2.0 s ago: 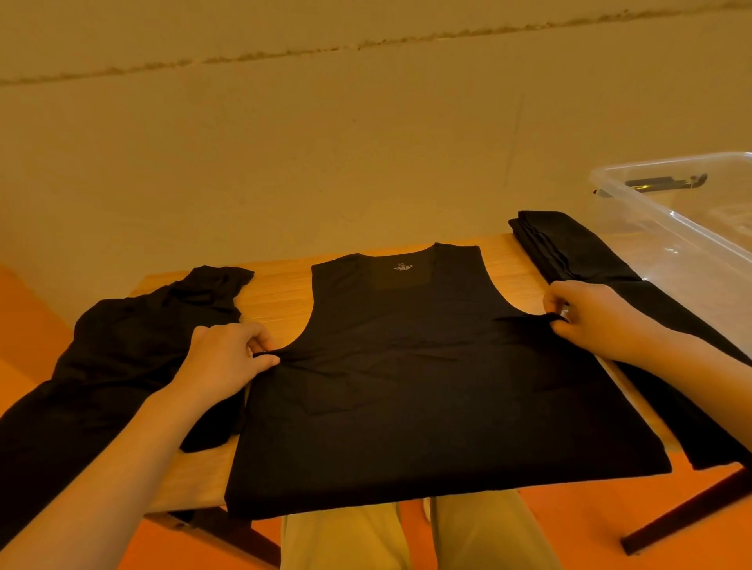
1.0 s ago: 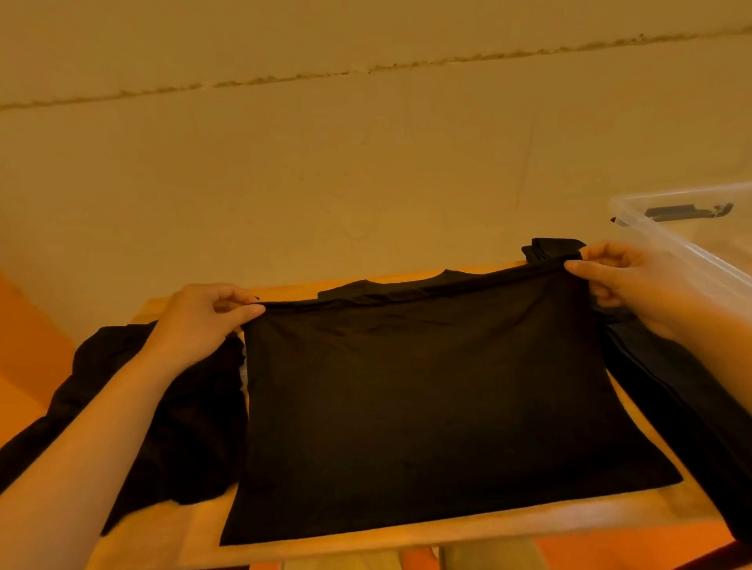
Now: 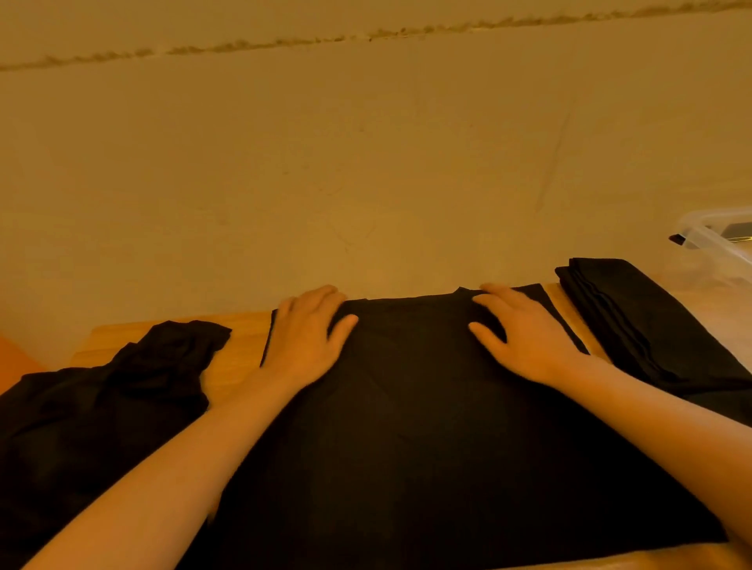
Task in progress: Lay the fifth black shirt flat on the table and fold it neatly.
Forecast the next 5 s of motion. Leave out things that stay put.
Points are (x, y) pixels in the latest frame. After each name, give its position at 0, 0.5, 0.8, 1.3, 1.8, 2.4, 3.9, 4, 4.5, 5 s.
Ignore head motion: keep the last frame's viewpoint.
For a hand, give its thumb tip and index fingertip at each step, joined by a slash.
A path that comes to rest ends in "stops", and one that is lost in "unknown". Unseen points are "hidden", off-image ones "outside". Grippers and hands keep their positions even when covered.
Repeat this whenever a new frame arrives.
black sleeveless shirt: (423, 435) (438, 491) (443, 506) (451, 485) (451, 485) (451, 485) outside outside outside (437, 422)
left hand: (352, 311)/(344, 292) (392, 386)/(373, 334) (398, 375)/(377, 330) (395, 360)/(377, 313) (379, 441)/(353, 373) (322, 567)/(311, 454) outside outside (165, 526)/(156, 526) (231, 347)/(233, 346)
right hand: (471, 322)/(473, 292) (485, 374)/(481, 326) (458, 378)/(455, 330) (479, 365)/(483, 318) (494, 435)/(492, 369) outside/(535, 458) outside outside outside (628, 339)/(621, 337)

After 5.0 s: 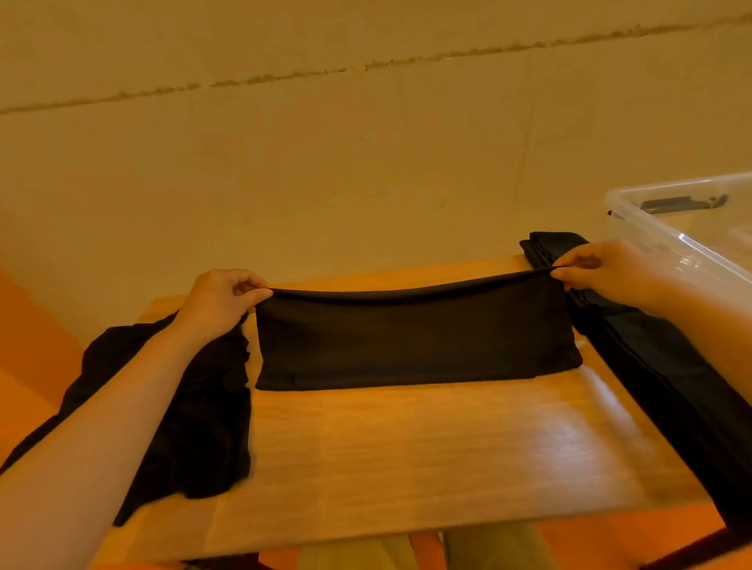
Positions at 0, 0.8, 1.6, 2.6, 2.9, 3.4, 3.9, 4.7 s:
black sleeveless shirt: (417, 335) (417, 297) (413, 292) (412, 299) (409, 301) (416, 300) (417, 301) (429, 224)
left hand: (269, 290)/(270, 290) (381, 256)/(375, 262) (412, 276)/(413, 270) (393, 275)/(408, 284) (404, 276)/(398, 278) (410, 262)/(404, 261) (413, 261)/(416, 259) (350, 154)/(352, 155)
right hand: (555, 274)/(551, 274) (459, 245)/(462, 247) (422, 280)/(418, 272) (426, 302)/(423, 288) (419, 304)/(417, 289) (439, 301)/(433, 286) (439, 299)/(437, 282) (518, 172)/(515, 158)

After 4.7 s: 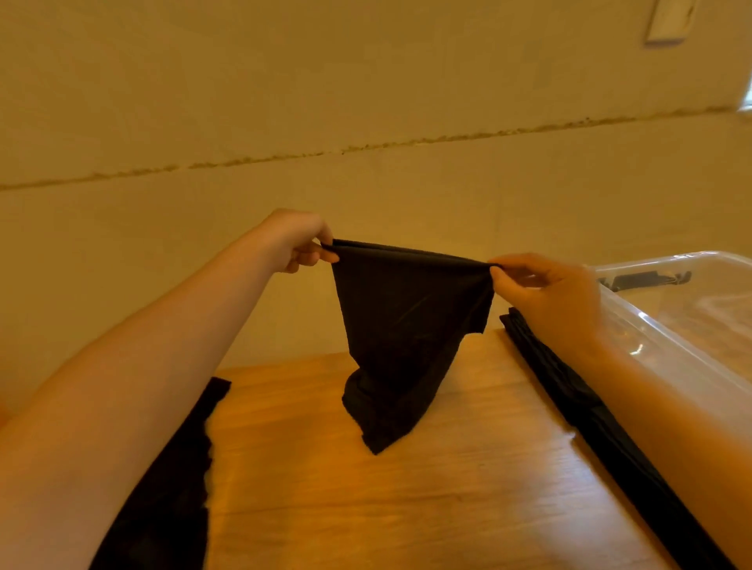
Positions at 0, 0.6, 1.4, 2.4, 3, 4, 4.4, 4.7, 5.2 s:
black sleeveless shirt: (405, 323) (390, 286) (374, 263) (397, 481) stops
left hand: (325, 245)/(327, 244) (281, 177)/(280, 174) (298, 213)/(290, 215) (370, 495)/(362, 450) (373, 538)/(352, 482) (377, 385)/(354, 358) (353, 365)/(335, 342) (401, 503)/(398, 439) outside
right hand: (493, 271)/(488, 259) (494, 169)/(487, 166) (455, 189)/(448, 190) (397, 502)/(387, 449) (430, 520)/(451, 447) (400, 383)/(414, 348) (417, 362)/(416, 329) (410, 480)/(390, 432) outside

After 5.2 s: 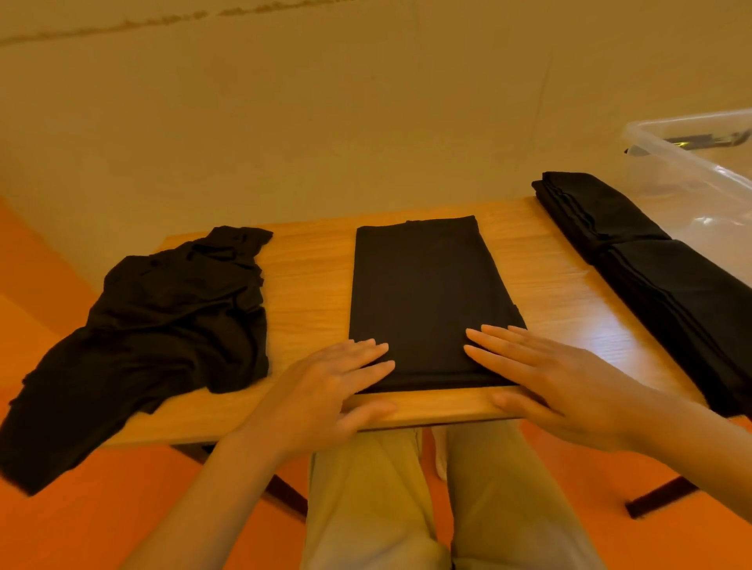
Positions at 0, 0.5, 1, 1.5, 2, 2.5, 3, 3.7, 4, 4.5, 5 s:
black sleeveless shirt: (429, 303) (432, 326) (435, 331) (431, 314) (425, 299) (425, 299) (432, 304) (432, 299) (433, 286) (437, 310) (439, 316)
left hand: (393, 403)/(394, 360) (363, 414)/(376, 393) (346, 332)/(351, 319) (357, 302)/(352, 303) (425, 334)/(410, 293) (428, 318)/(406, 287) (373, 253)/(367, 246) (371, 245)/(371, 234) (380, 238)/(383, 228) (381, 337)/(388, 327) (433, 284)/(422, 254)
right hand: (495, 394)/(463, 342) (534, 406)/(504, 372) (522, 319)/(515, 309) (492, 296)/(501, 294) (453, 338)/(452, 289) (446, 317)/(447, 271) (445, 246)/(437, 228) (452, 240)/(448, 229) (471, 233)/(466, 226) (504, 319)/(500, 311) (444, 305)/(434, 272)

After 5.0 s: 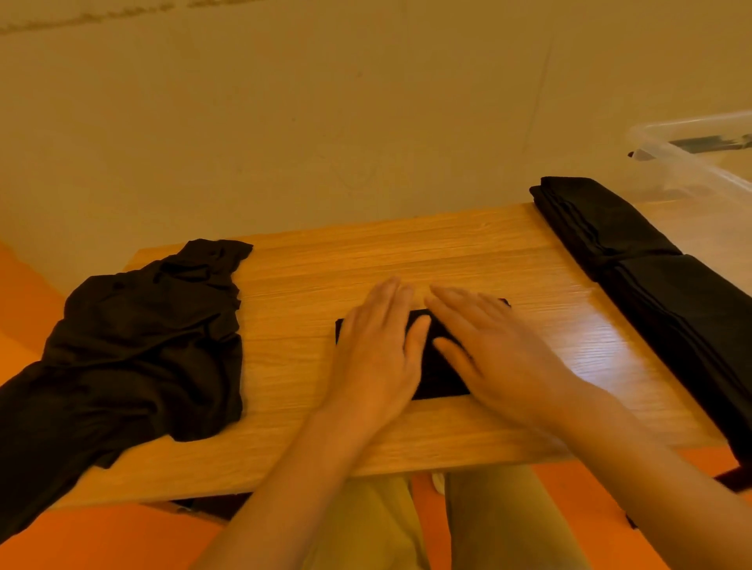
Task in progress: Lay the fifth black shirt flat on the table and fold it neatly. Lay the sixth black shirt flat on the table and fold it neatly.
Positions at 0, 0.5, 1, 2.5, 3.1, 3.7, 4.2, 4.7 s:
black sleeveless shirt: (429, 350) (429, 350) (436, 362) (734, 282) outside (750, 308) stops
left hand: (425, 313)/(412, 276) (411, 357)/(407, 311) (371, 357)/(344, 321) (660, 212)/(663, 172) (714, 272)/(724, 235) (726, 300)/(745, 266) (684, 300)/(686, 264) (453, 298)/(434, 271)
right hand: (437, 339)/(426, 296) (483, 357)/(460, 311) (494, 345)/(514, 301) outside outside outside (717, 323)/(720, 292) (467, 306)/(465, 267)

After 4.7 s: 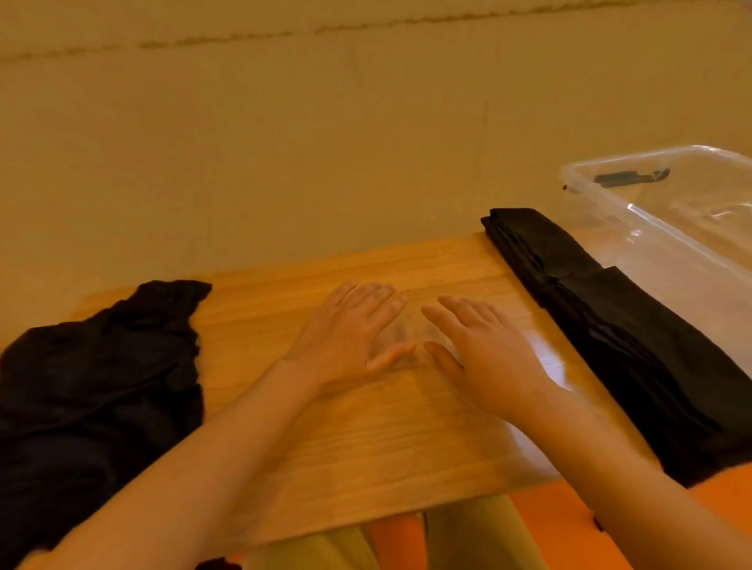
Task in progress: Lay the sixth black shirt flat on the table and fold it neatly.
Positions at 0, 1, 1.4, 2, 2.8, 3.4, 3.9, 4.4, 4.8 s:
black sleeveless shirt: (94, 400) (94, 400) (90, 421) (75, 420) (91, 405) (69, 428) (90, 421) (99, 403) (92, 403)
left hand: (411, 337)/(394, 306) (90, 490)/(74, 468) (57, 505)/(61, 483) (155, 459)/(123, 444) (13, 524)/(9, 513) outside outside (47, 485)/(67, 474) (69, 459)/(94, 447)
right hand: (425, 343)/(422, 304) (121, 459)/(116, 426) (147, 400)/(141, 397) (126, 394)/(126, 380) (181, 364)/(158, 343) (172, 358)/(148, 350) (201, 341)/(185, 333) (134, 385)/(107, 400) (129, 398)/(104, 392)

